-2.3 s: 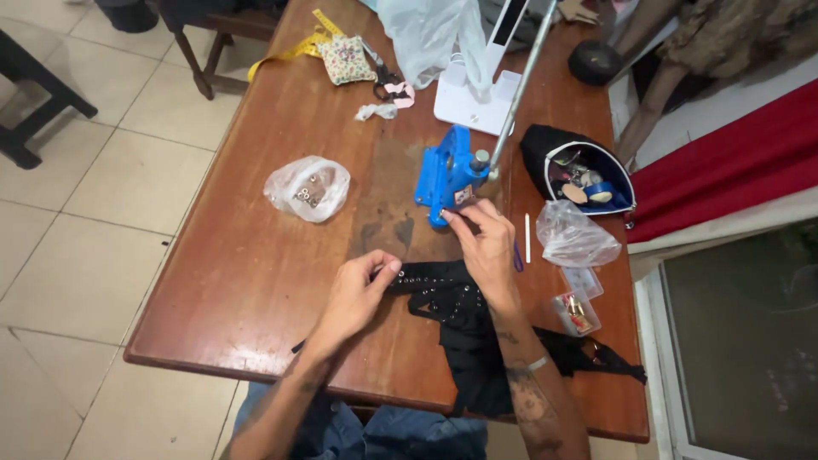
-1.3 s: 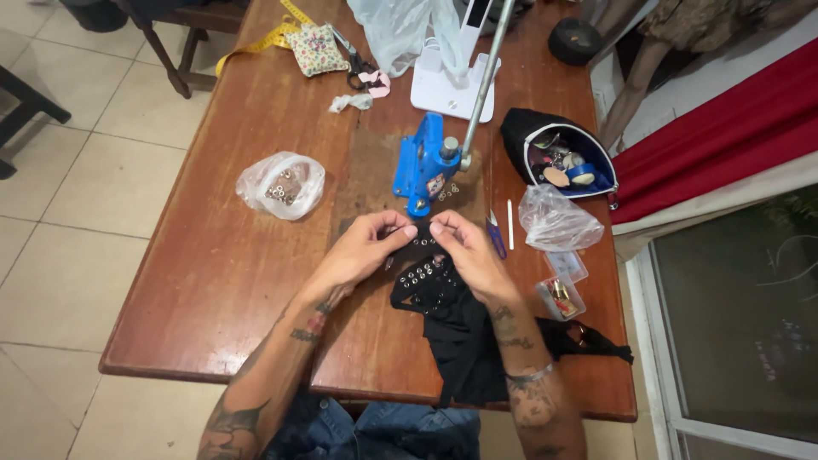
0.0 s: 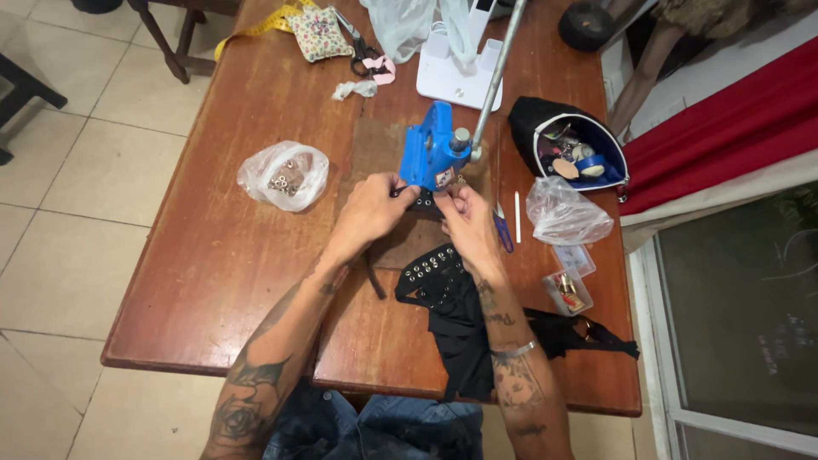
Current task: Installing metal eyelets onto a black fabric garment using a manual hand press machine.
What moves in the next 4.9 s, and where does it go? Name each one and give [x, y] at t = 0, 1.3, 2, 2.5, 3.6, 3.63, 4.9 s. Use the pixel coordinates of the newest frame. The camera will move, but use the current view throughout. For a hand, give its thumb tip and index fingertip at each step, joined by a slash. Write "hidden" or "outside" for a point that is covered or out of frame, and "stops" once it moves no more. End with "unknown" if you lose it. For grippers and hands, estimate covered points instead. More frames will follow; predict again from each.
left hand: [419, 190]/[408, 200] [428, 206]/[427, 190] stops
right hand: [436, 190]/[437, 197] [485, 177]/[493, 174] [496, 175]/[491, 174] [474, 179]/[476, 174] [440, 193]/[447, 195] [438, 193]/[446, 197] [433, 195]/[446, 193]

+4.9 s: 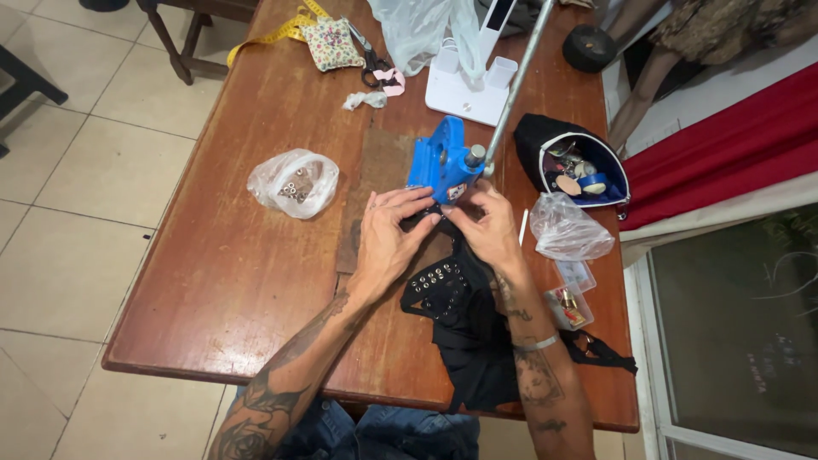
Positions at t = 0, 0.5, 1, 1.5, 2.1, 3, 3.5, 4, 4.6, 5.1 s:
black fabric garment with eyelets: [470, 325] [470, 325] [470, 326] [470, 326] [471, 328] [471, 328] [475, 308] [473, 328] [471, 355] [489, 341]
metal press lever with blue grip: [524, 66] [524, 66] [524, 66] [524, 66] [524, 66] [493, 192] [476, 259] [572, 150] [528, 66] [528, 66]
left hand: [439, 217]/[437, 200] [440, 217]/[437, 200] [440, 218]/[437, 200] [439, 217]/[437, 200] [439, 219]/[438, 201] [438, 220]/[434, 206] [438, 217]/[434, 203] [441, 229]/[438, 204] [417, 209]/[421, 199] [429, 201]/[428, 198]
right hand: [441, 208]/[453, 207] [440, 210]/[449, 213] [439, 214]/[449, 210] [442, 216]/[438, 213] [444, 211]/[446, 211] unknown

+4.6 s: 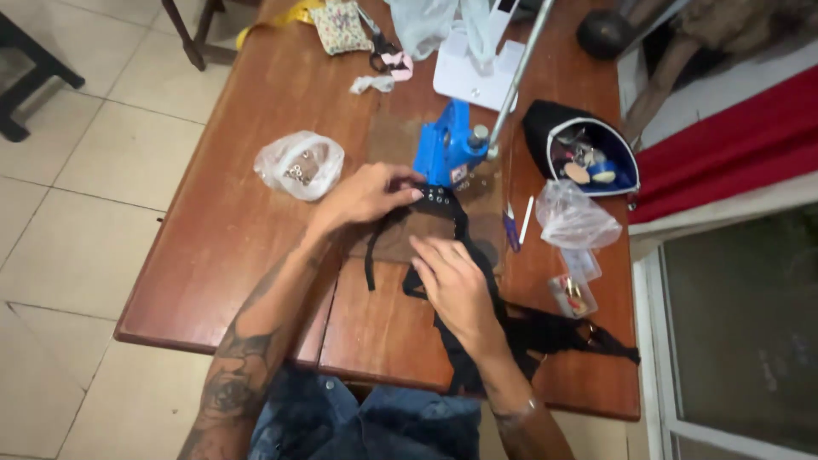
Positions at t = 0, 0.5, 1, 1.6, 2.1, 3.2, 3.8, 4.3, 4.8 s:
black fabric garment with eyelets: [470, 340] [489, 327] [498, 321] [484, 329] [478, 336] [450, 342] [459, 348] stops
left hand: [419, 194]/[424, 185] [430, 186]/[430, 183] [427, 195]/[425, 188] [410, 241]/[419, 230] [404, 292]/[405, 287] [363, 283]/[368, 289] [359, 284]/[363, 289] [355, 290]/[358, 295] [355, 289]/[358, 293]
right hand: [415, 260]/[408, 245] [448, 231]/[457, 222] [455, 198]/[467, 208] [452, 246]/[444, 232] [446, 269]/[445, 263] [294, 175]/[287, 164] [292, 171]/[290, 167] [293, 173]/[295, 164] [303, 174]/[306, 166]

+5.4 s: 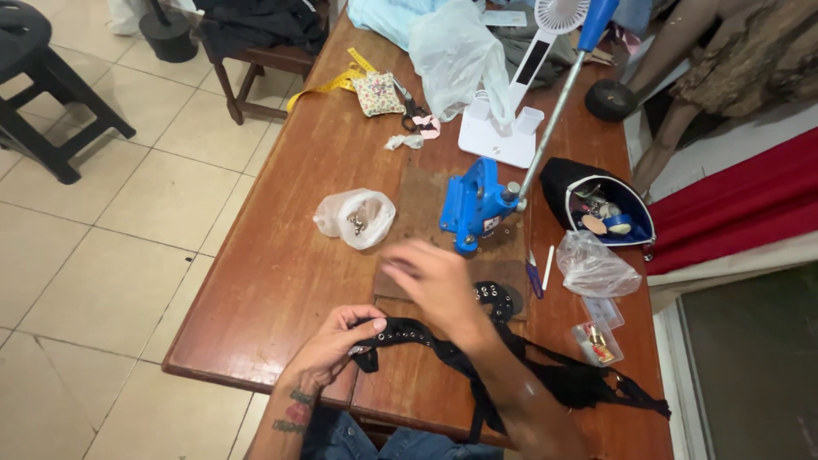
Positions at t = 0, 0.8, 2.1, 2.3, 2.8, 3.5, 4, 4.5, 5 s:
black fabric garment with eyelets: [479, 373] [490, 368] [500, 358] [498, 355] [496, 355] [494, 352] [494, 350] [504, 343] [504, 353]
small metal eyelet: [382, 262] [468, 239] hidden hidden hidden hidden hidden hidden hidden
left hand: [386, 325]/[387, 332] [388, 325]/[390, 329] [466, 240]/[463, 243] [464, 229]/[461, 232] [460, 229]/[453, 233] [458, 233]/[453, 233] [463, 233]/[472, 222] [472, 242]/[472, 235] [469, 243]/[469, 235]
right hand: [388, 267]/[386, 255] [470, 242]/[495, 228] [491, 246]/[485, 250] [486, 236]/[484, 244] [483, 237]/[481, 245] [481, 234]/[480, 244] [477, 235]/[478, 243] [502, 239]/[503, 238] [526, 230]/[523, 228]

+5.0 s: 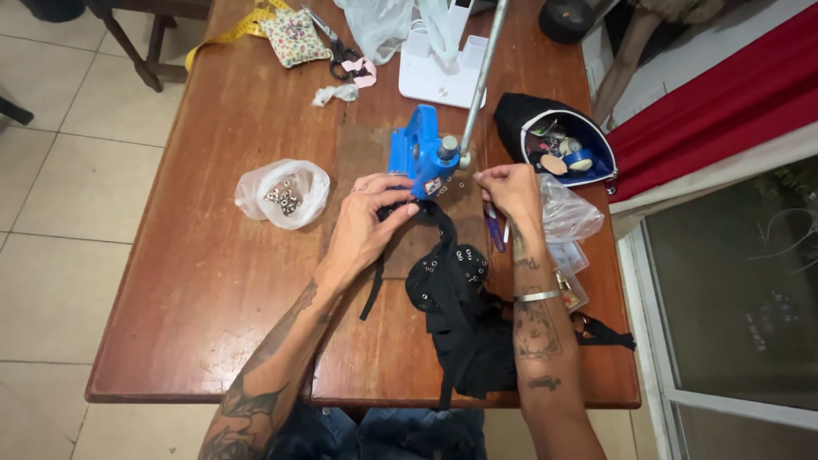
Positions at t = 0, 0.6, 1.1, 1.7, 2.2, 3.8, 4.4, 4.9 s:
black fabric garment with eyelets: [465, 319] [461, 312] [461, 317] [466, 313] [466, 316] [468, 318] [463, 315] [447, 291]
metal press lever with blue grip: [488, 59] [488, 59] [488, 59] [488, 59] [488, 59] [488, 59] [499, 207] [448, 252]
right hand: [482, 179]/[479, 177] [443, 197]/[443, 195] [420, 201]/[422, 199] [421, 202]/[434, 196] [424, 202]/[422, 201] [568, 23]/[559, 14] [596, 203]/[519, 261] [432, 424]/[443, 395]

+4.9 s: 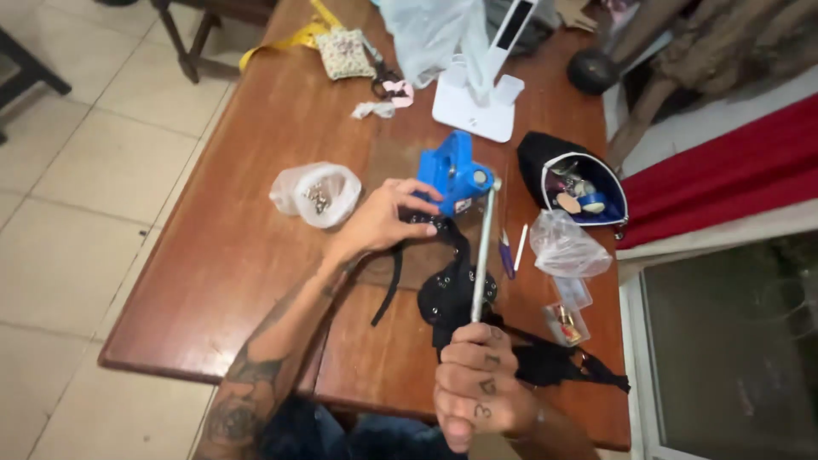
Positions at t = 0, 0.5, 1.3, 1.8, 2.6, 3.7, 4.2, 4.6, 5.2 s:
black fabric garment with eyelets: [463, 317] [480, 341] [479, 342] [483, 376] [472, 374] [481, 365] [468, 358] [469, 353] [478, 366]
metal press lever with blue grip: [481, 275] [548, 87] [547, 94] stops
small plastic bag of eyelets: [316, 193] [316, 193] [316, 193] [316, 193] [313, 199] [331, 212] [341, 226] stops
small metal eyelet: hidden hidden hidden hidden hidden hidden [463, 242] [449, 228] [451, 232]
left hand: [441, 239]/[443, 222] [443, 237]/[450, 214] [436, 208]/[428, 222] [399, 321]/[398, 319] [387, 328]/[385, 328] [384, 328]/[382, 327] [387, 333]/[385, 330] [389, 330]/[387, 330] [410, 320]/[413, 312]
right hand: [454, 432]/[458, 412] [627, 10]/outside [460, 223]/[460, 222] [415, 318]/[416, 310] [322, 203]/[319, 201] [341, 219]/[340, 209] [461, 246]/[476, 234] [451, 232]/[475, 218] [434, 292]/[426, 275]

